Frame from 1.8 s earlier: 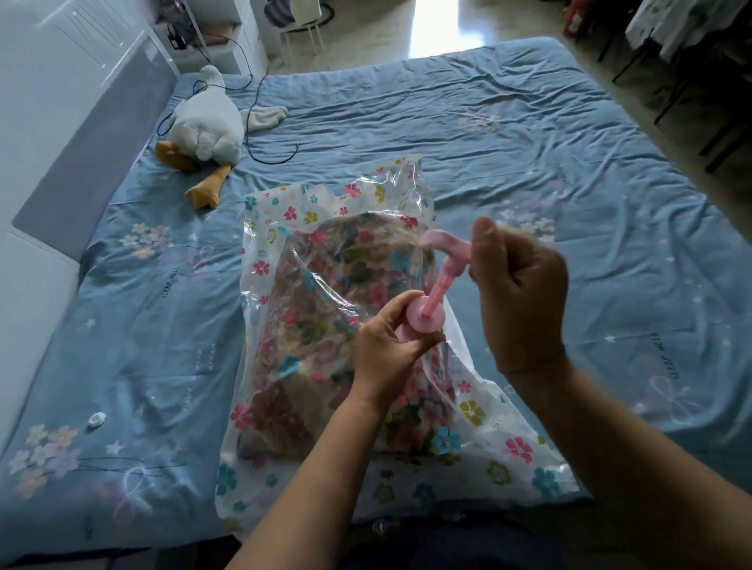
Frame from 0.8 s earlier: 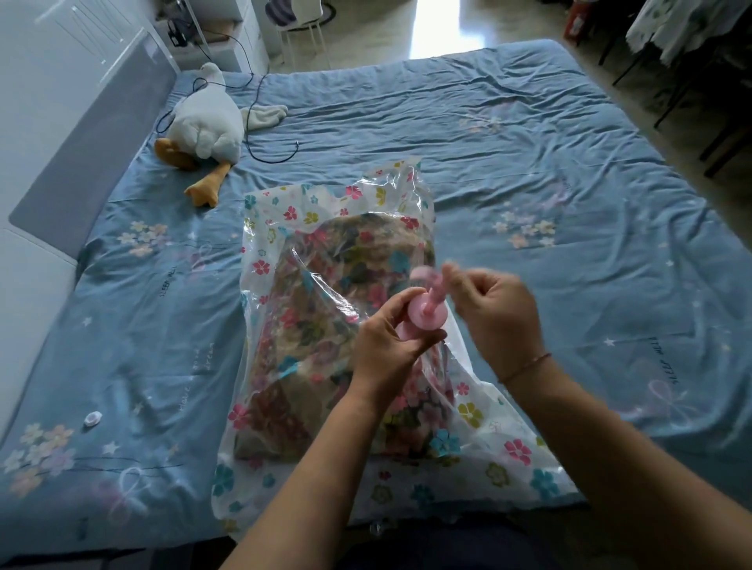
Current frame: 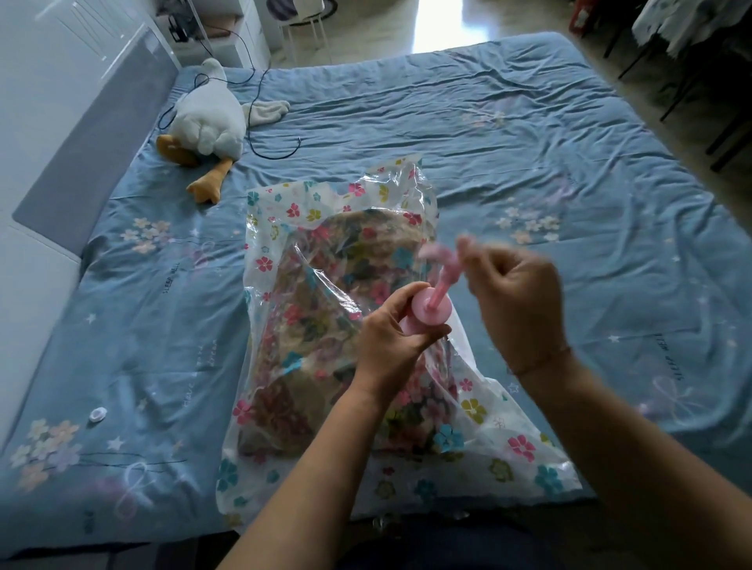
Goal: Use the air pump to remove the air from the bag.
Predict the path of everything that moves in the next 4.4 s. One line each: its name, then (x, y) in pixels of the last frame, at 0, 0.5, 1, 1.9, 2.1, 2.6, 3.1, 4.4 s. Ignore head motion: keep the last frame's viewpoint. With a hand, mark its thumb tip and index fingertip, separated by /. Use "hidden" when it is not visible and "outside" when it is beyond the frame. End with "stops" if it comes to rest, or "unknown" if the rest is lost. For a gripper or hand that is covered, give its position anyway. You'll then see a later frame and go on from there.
pink hand air pump: (434, 300) (442, 294) (427, 317) (441, 324) (439, 330) (442, 310) (442, 306) (430, 308)
left hand: (448, 328)/(425, 285) (445, 333)/(425, 291) (452, 338)/(429, 300) (460, 346)/(437, 306) (462, 349)/(438, 310) (456, 339)/(434, 297) (453, 336)/(431, 296) (450, 336)/(429, 292)
right hand: (463, 231)/(457, 286) (513, 197)/(479, 256) (445, 266)/(443, 310) (474, 264)/(482, 322) (468, 275)/(484, 327) (495, 218)/(486, 279) (489, 208)/(488, 264) (445, 250)/(465, 295)

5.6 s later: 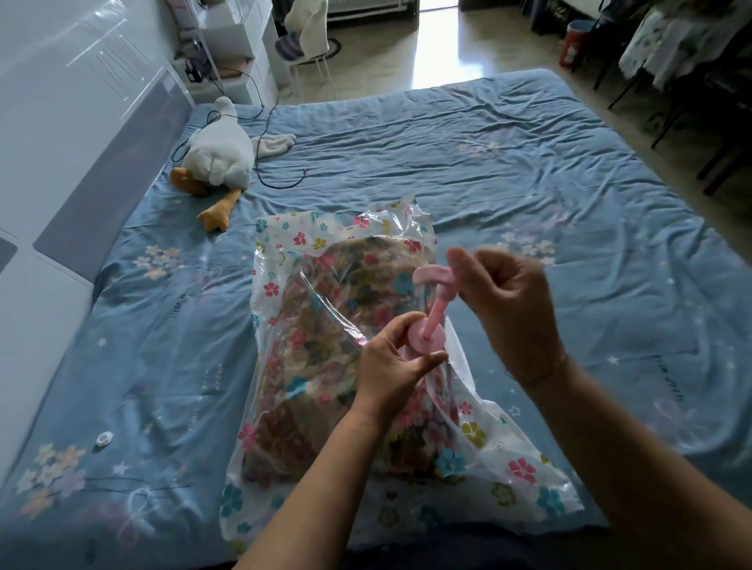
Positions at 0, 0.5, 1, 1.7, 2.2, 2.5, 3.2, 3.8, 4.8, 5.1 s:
pink hand air pump: (429, 327) (425, 345) (426, 332) (424, 339) (429, 336) (426, 341) (433, 329) (428, 335) (438, 328) (428, 330)
right hand: (446, 250)/(450, 297) (419, 306)/(448, 351) (427, 286)/(454, 333) (427, 301)/(439, 347) (433, 296)/(459, 340) (426, 302)/(441, 344) (458, 245)/(460, 298) (428, 292)/(445, 334) (484, 243)/(466, 301) (449, 252)/(444, 304)

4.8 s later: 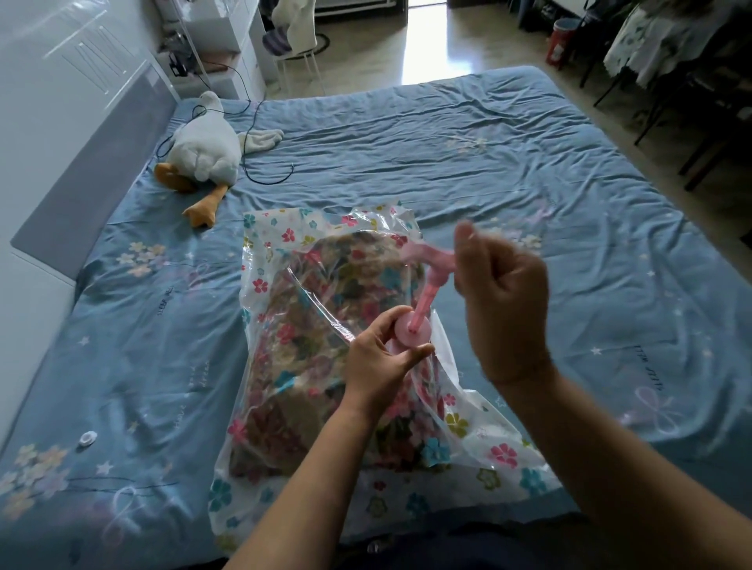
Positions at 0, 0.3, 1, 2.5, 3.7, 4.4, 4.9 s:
right hand: (459, 229)/(443, 287) (426, 238)/(423, 291) (411, 292)/(419, 330) (417, 275)/(416, 315) (432, 257)/(431, 301) (441, 225)/(440, 289) (435, 272)/(435, 313)

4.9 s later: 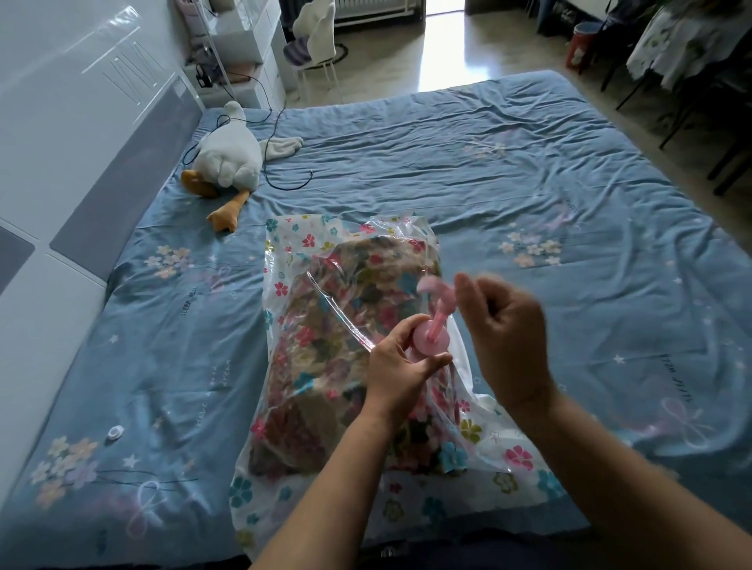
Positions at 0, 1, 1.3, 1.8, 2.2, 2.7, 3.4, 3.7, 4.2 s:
pink hand air pump: (432, 329) (427, 334) (423, 339) (426, 334) (427, 336) (428, 332) (425, 349) (427, 342) (428, 350)
left hand: (452, 354)/(426, 317) (448, 354)/(424, 319) (448, 357)/(430, 321) (446, 356)/(423, 320) (449, 356)/(428, 321) (446, 356)/(419, 321) (449, 363)/(425, 328) stops
right hand: (457, 275)/(456, 316) (434, 286)/(444, 332) (424, 305)/(434, 346) (427, 294)/(444, 343) (433, 293)/(441, 340) (451, 267)/(462, 322) (429, 311)/(443, 355) (444, 307)/(440, 345) (434, 316)/(439, 353)

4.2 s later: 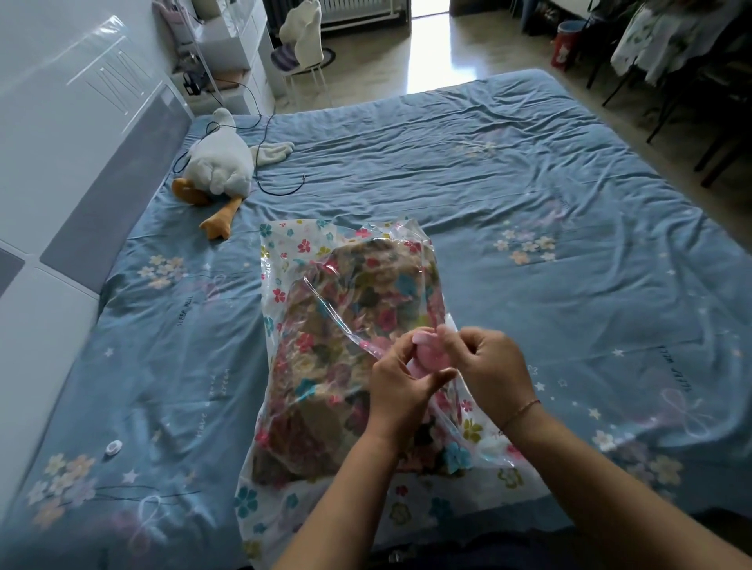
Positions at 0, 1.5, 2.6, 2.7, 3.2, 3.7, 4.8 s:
pink hand air pump: (430, 351) (429, 342) (431, 334) (427, 342) (428, 356) (428, 356) (427, 350)
right hand: (436, 317)/(441, 354) (448, 296)/(447, 336) (459, 259)/(457, 311) (443, 293)/(450, 336) (426, 330)/(459, 368) (438, 316)/(455, 361) (431, 314)/(467, 355)

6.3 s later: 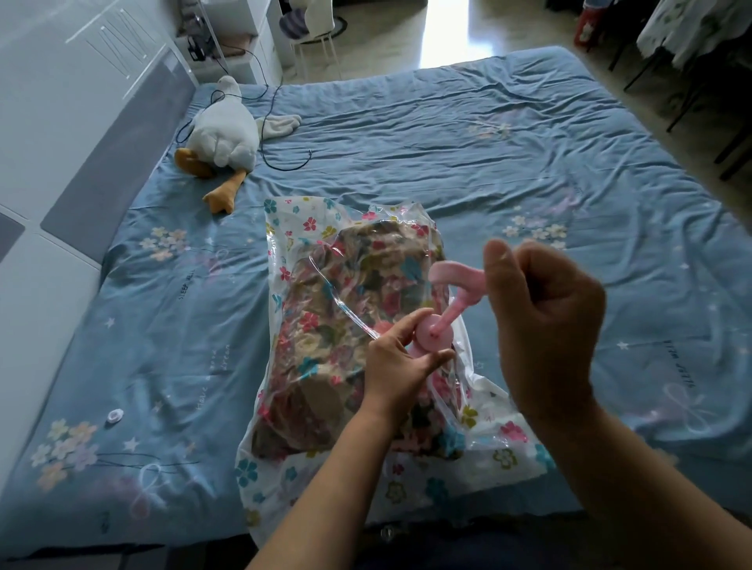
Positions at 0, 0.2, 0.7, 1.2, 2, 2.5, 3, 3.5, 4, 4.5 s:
pink hand air pump: (441, 323) (431, 338) (434, 326) (440, 324) (439, 322) (441, 322) (433, 337) (432, 336) (437, 323) (438, 329)
left hand: (450, 350)/(425, 309) (451, 355)/(434, 321) (452, 351)/(426, 312) (452, 350)/(424, 309) (450, 350)/(423, 308) (459, 345)/(427, 306) (455, 353)/(432, 318) (453, 353)/(428, 316) stops
right hand: (488, 246)/(497, 305) (436, 301)/(467, 347) (456, 271)/(472, 319) (480, 243)/(492, 306) (487, 239)/(482, 296) (482, 249)/(473, 300) (445, 295)/(449, 338) (439, 294)/(458, 343) (466, 247)/(476, 301) (473, 264)/(486, 316)

